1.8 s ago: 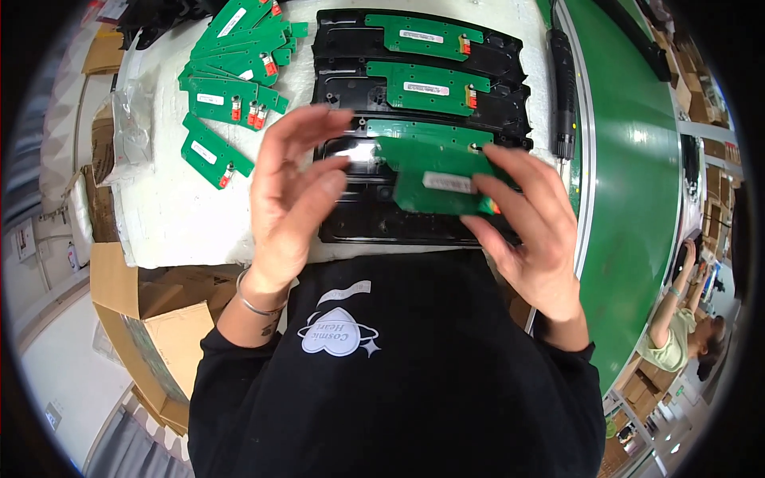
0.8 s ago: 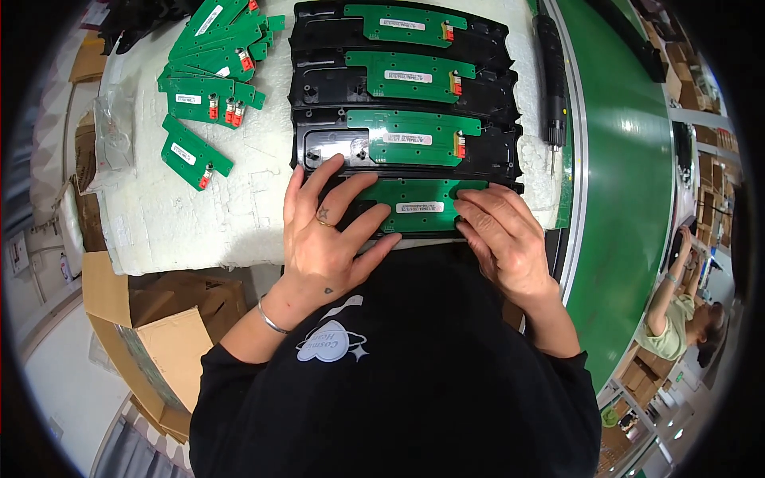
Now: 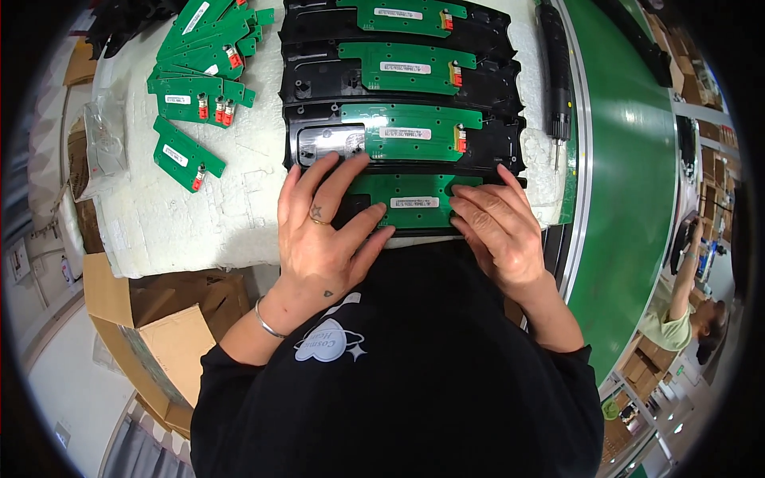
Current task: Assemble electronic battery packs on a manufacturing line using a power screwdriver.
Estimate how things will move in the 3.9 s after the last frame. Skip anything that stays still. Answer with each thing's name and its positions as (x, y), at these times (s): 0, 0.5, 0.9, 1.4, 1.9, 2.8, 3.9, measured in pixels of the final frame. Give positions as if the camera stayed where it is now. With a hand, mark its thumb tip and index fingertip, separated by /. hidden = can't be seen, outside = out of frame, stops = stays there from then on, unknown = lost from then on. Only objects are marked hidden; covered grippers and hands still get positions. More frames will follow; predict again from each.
left hand: (378, 232)/(376, 211) (271, 166)/(256, 139) (107, 122)/(108, 109) (95, 124)/(95, 129) (83, 138)/(87, 129) (402, 50)/(418, 48) (429, 64)/(453, 69)
right hand: (463, 221)/(459, 199) (530, 174)/(533, 149) (571, 126)/(575, 112) (550, 93)/(578, 75) (553, 85)/(553, 50) unknown

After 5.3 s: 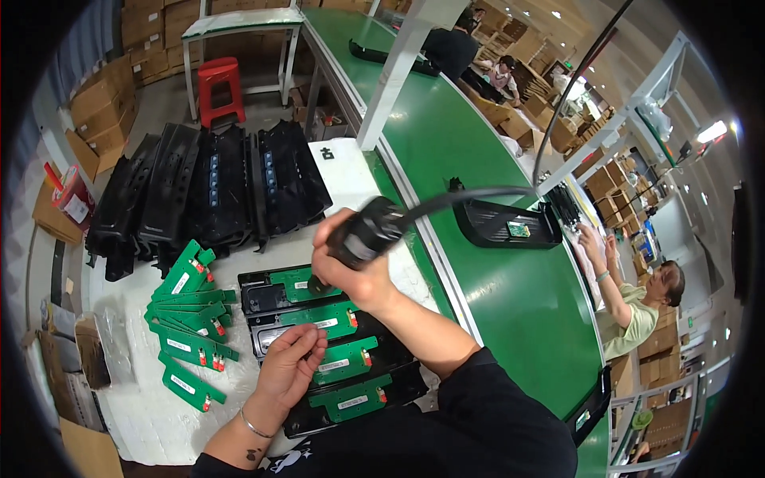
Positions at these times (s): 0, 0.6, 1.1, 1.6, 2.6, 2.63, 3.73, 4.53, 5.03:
black power screwdriver: (356, 243) (439, 335) (379, 219) (361, 207) (427, 327) (423, 327) (353, 199) (353, 317) (353, 305)
handful of small black screws: hidden hidden (314, 357) hidden hidden hidden hidden (294, 348) (288, 346)
left hand: (309, 332)/(314, 326) (289, 326)/(302, 327) (307, 331)/(327, 334) (311, 335)/(321, 331) (274, 323)/(284, 318) (273, 324)/(283, 320) (314, 337)/(322, 331) (281, 324)/(292, 323) (275, 325)/(289, 324)
right hand: (318, 263)/(324, 240) (394, 367)/(402, 326) (351, 220)/(351, 202) (330, 218)/(334, 208) (366, 357)/(363, 322) (364, 359)/(360, 323) (327, 203)/(329, 194) (369, 344)/(377, 298) (382, 319)/(382, 271)

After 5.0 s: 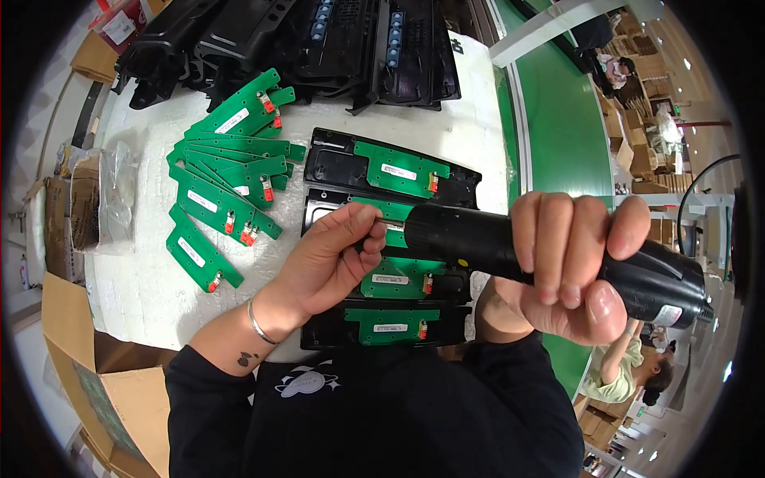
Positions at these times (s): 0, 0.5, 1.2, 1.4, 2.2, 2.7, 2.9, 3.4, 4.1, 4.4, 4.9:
black power screwdriver: (552, 255) (501, 118) (470, 101) (473, 99) (583, 288) (538, 127) (502, 101) (489, 85) (497, 90) (554, 237) (473, 98)
handful of small black screws: (360, 245) (372, 253) hidden hidden hidden (375, 253) (376, 257) (370, 250) (362, 240) (358, 235) (366, 242)
left hand: (355, 212)/(372, 216) (373, 218)/(403, 225) (371, 234)/(384, 244) (367, 223)/(372, 223) (334, 198)/(345, 204) (379, 219)/(409, 227) (383, 230)/(407, 228) (387, 234)/(401, 225) (363, 211)/(377, 203) (354, 202)/(370, 196) (370, 207)/(399, 212)
right hand: (593, 297)/(626, 242) (471, 104)/(479, 77) (420, 104)/(435, 90) (424, 100)/(439, 89) (521, 311)/(551, 260) (490, 110)/(497, 85) (474, 87)/(475, 65) (456, 73)/(456, 57) (456, 86)/(460, 65) (579, 295)/(626, 220) (432, 90)/(437, 55)

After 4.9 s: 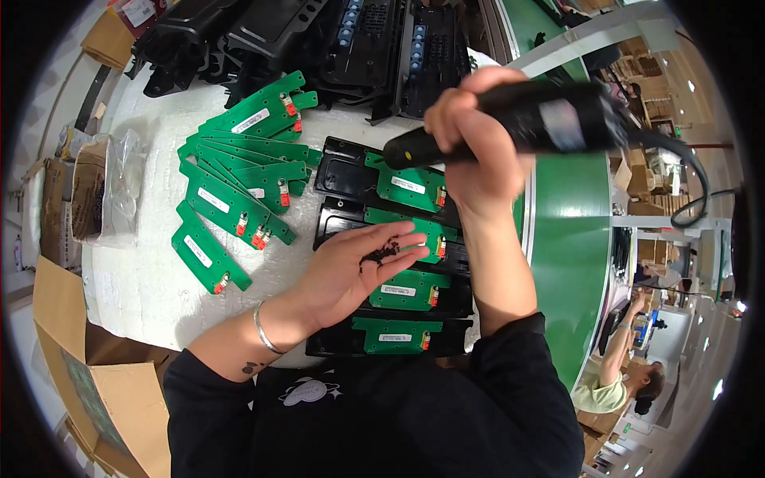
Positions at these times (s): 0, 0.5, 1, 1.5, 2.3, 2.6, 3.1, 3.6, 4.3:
black power screwdriver: (504, 127) (459, 88) (552, 187) (557, 269) (502, 160) (495, 151) (561, 274) (566, 226) (545, 188)
handful of small black screws: (380, 253) (371, 246) (360, 238) (365, 239) (392, 275) (385, 268) (374, 256) (390, 275) hidden
left hand: (386, 219)/(414, 226) (402, 240)/(416, 241) (364, 202)/(380, 205) (363, 198)/(377, 207) (407, 244)/(422, 253) (407, 248)/(419, 244) (382, 222)/(397, 220) (401, 234)/(430, 246) (407, 257)/(417, 256)
right hand: (467, 115)/(474, 81) (410, 89)/(411, 73) (570, 181)/(578, 119) (592, 316)/(630, 251) (473, 148)/(482, 119) (455, 147)/(465, 119) (587, 307)/(619, 249) (564, 212)/(581, 179) (528, 174)/(534, 152)

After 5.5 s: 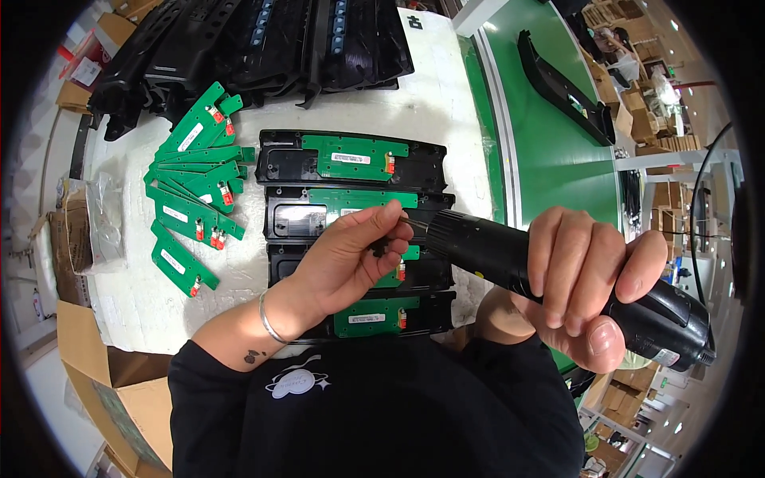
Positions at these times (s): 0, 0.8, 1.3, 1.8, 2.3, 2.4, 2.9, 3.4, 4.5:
black power screwdriver: (562, 277) (499, 96) (534, 139) (542, 287) (493, 165) (484, 155) (407, 135) (580, 279) (500, 175)
handful of small black screws: (379, 247) hidden hidden (376, 267) (375, 285) (371, 287) hidden hidden hidden
left hand: (381, 204)/(403, 214) (388, 236)/(398, 250) (368, 221)/(380, 221) (370, 227)/(395, 235) (380, 255)/(403, 262) (379, 257)/(396, 268) (324, 248)/(340, 241) (371, 217)/(370, 239) (346, 272)/(358, 276)
right hand: (589, 326)/(633, 279) (469, 86)/(472, 72) (528, 134)/(541, 92) (569, 345)/(613, 303) (461, 156)/(469, 121) (449, 151)/(456, 119) (374, 164)/(395, 123) (549, 326)/(563, 313) (460, 168)/(466, 136)

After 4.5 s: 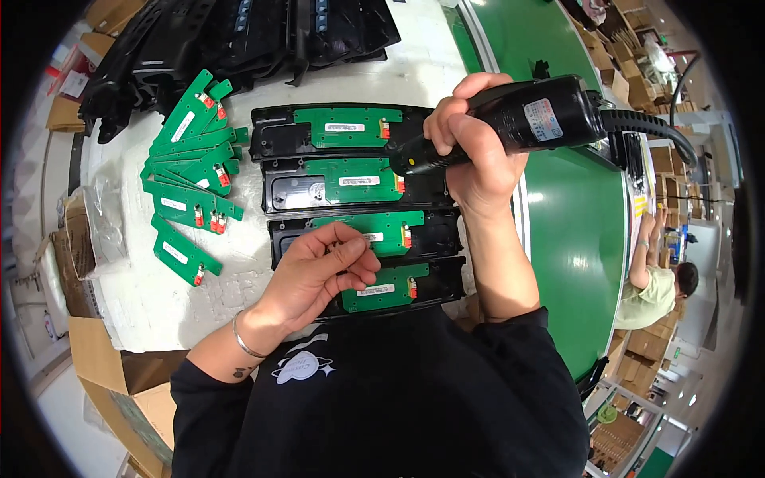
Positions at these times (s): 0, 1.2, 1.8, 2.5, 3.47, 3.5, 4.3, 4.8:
black power screwdriver: (500, 124) (549, 284) (506, 170) (558, 270) (523, 122) (522, 120) (540, 271) (478, 172)
handful of small black screws: hidden (381, 258) (381, 255) (381, 252) hidden hidden (374, 256) (369, 275)
left hand: (350, 241)/(363, 245) (376, 218)/(407, 220) (391, 247)/(401, 254) (382, 217)/(400, 216) (391, 235)/(404, 234) (391, 234)/(403, 232) (369, 219)/(387, 220) (368, 241)/(398, 241)
right hand: (458, 120)/(460, 88) (571, 332)/(611, 280) (460, 164)/(477, 133) (588, 326)/(629, 275) (492, 114)/(494, 90) (490, 113)/(492, 91) (578, 352)/(624, 298) (438, 165)/(450, 119)

